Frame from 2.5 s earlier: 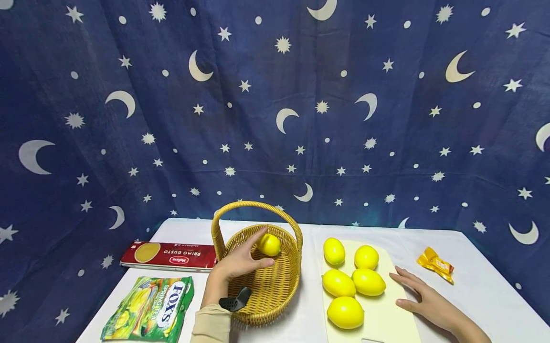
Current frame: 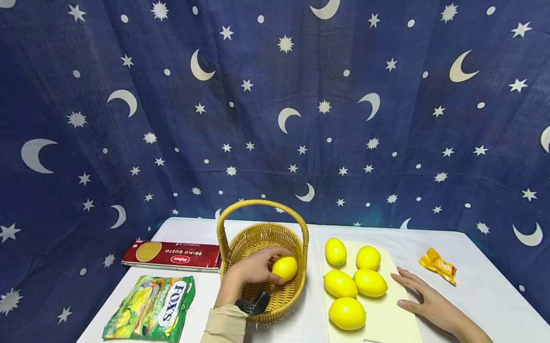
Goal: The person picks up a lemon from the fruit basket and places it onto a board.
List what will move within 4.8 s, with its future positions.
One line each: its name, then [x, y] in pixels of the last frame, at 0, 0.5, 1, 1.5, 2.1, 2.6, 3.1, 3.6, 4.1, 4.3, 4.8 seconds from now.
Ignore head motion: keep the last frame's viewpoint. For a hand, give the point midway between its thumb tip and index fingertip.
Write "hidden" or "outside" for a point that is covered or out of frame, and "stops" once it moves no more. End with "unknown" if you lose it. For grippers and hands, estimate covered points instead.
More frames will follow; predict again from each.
yellow lemon: [284, 269] [283, 266] [283, 264] [280, 262] [283, 271] [314, 285] [357, 294] [381, 303] [383, 310] [383, 312] [382, 316]
left hand: [290, 272] [289, 268] [289, 266] [285, 264] [289, 273] [320, 287] [362, 296] [387, 307] [390, 315] [389, 316] [389, 321]

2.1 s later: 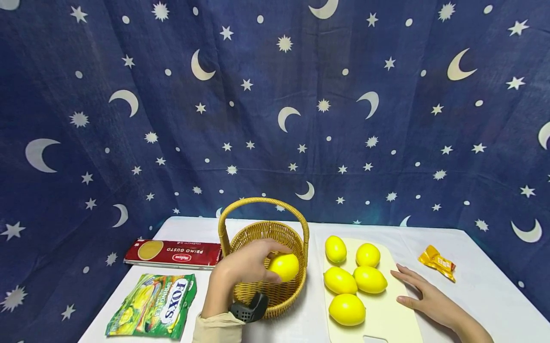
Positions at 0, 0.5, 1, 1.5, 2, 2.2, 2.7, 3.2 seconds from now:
yellow lemon: [284, 268] [314, 281] [357, 289] [380, 299] [382, 306] stops
left hand: [289, 270] [320, 284] [361, 292] [386, 303] [389, 311] [389, 312] stops

